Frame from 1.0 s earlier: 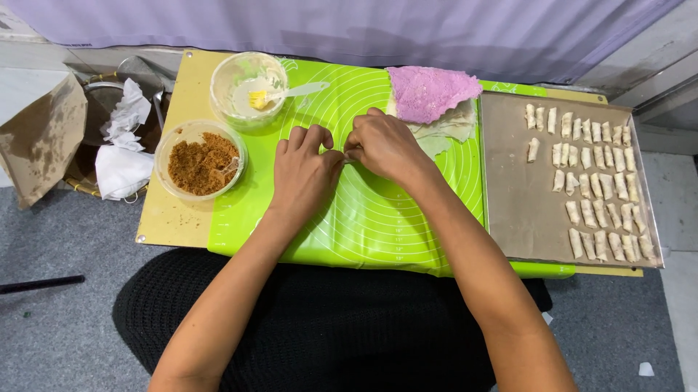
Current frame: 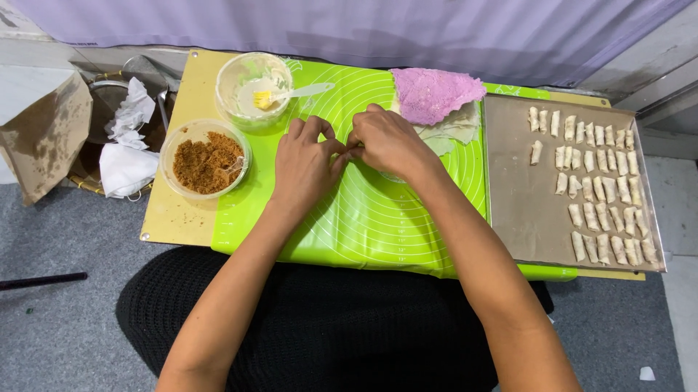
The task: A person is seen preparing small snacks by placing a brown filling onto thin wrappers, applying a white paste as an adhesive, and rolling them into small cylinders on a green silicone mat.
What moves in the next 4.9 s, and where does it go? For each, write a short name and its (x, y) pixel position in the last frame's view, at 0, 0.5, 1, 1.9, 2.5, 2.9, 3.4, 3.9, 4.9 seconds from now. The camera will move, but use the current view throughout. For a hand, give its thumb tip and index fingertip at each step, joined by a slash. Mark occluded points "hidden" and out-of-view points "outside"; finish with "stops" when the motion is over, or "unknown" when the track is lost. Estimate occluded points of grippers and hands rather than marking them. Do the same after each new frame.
small rolled pastry snack: (348, 155) (346, 151) (345, 150) (344, 150) (344, 148) (343, 146) (343, 146) (346, 144) (350, 140)
left hand: (346, 156)/(341, 153) (340, 150)/(340, 149) (340, 148)/(340, 145) (341, 142)/(339, 141) (340, 146)/(341, 146) (338, 146)/(338, 143) (338, 146)/(339, 143) (336, 146)/(339, 142) (336, 146)/(337, 130)
right hand: (351, 157)/(354, 158) (351, 155)/(353, 150) (350, 156)/(353, 149) (346, 152)/(351, 148) (346, 150)/(351, 144) (341, 153)/(357, 148) (343, 150)/(354, 145) (352, 142)/(353, 147) (351, 144)/(360, 139)

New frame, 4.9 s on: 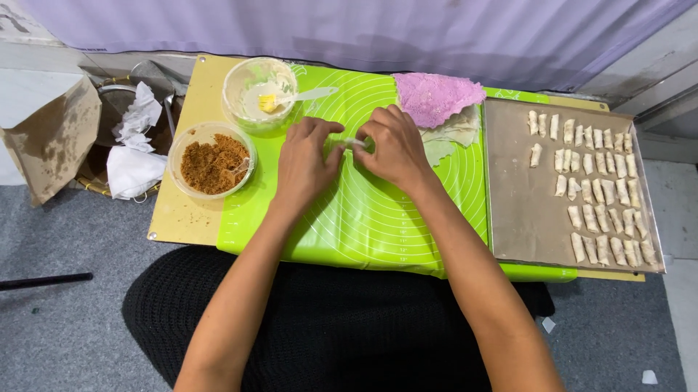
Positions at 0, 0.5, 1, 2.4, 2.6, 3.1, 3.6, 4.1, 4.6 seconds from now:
small rolled pastry snack: (352, 143) (366, 140) (376, 141) (545, 151) (546, 151) (540, 153) stops
left hand: (339, 148)/(340, 132) (357, 148)/(363, 145) (375, 142)/(377, 144) (524, 166)/(537, 151) stops
right hand: (354, 147)/(362, 141) (369, 144)/(374, 142) (386, 145)/(384, 146) (549, 157)/(546, 163) (556, 158)/(550, 163) (548, 157)/(549, 159) (554, 155)/(549, 161) stops

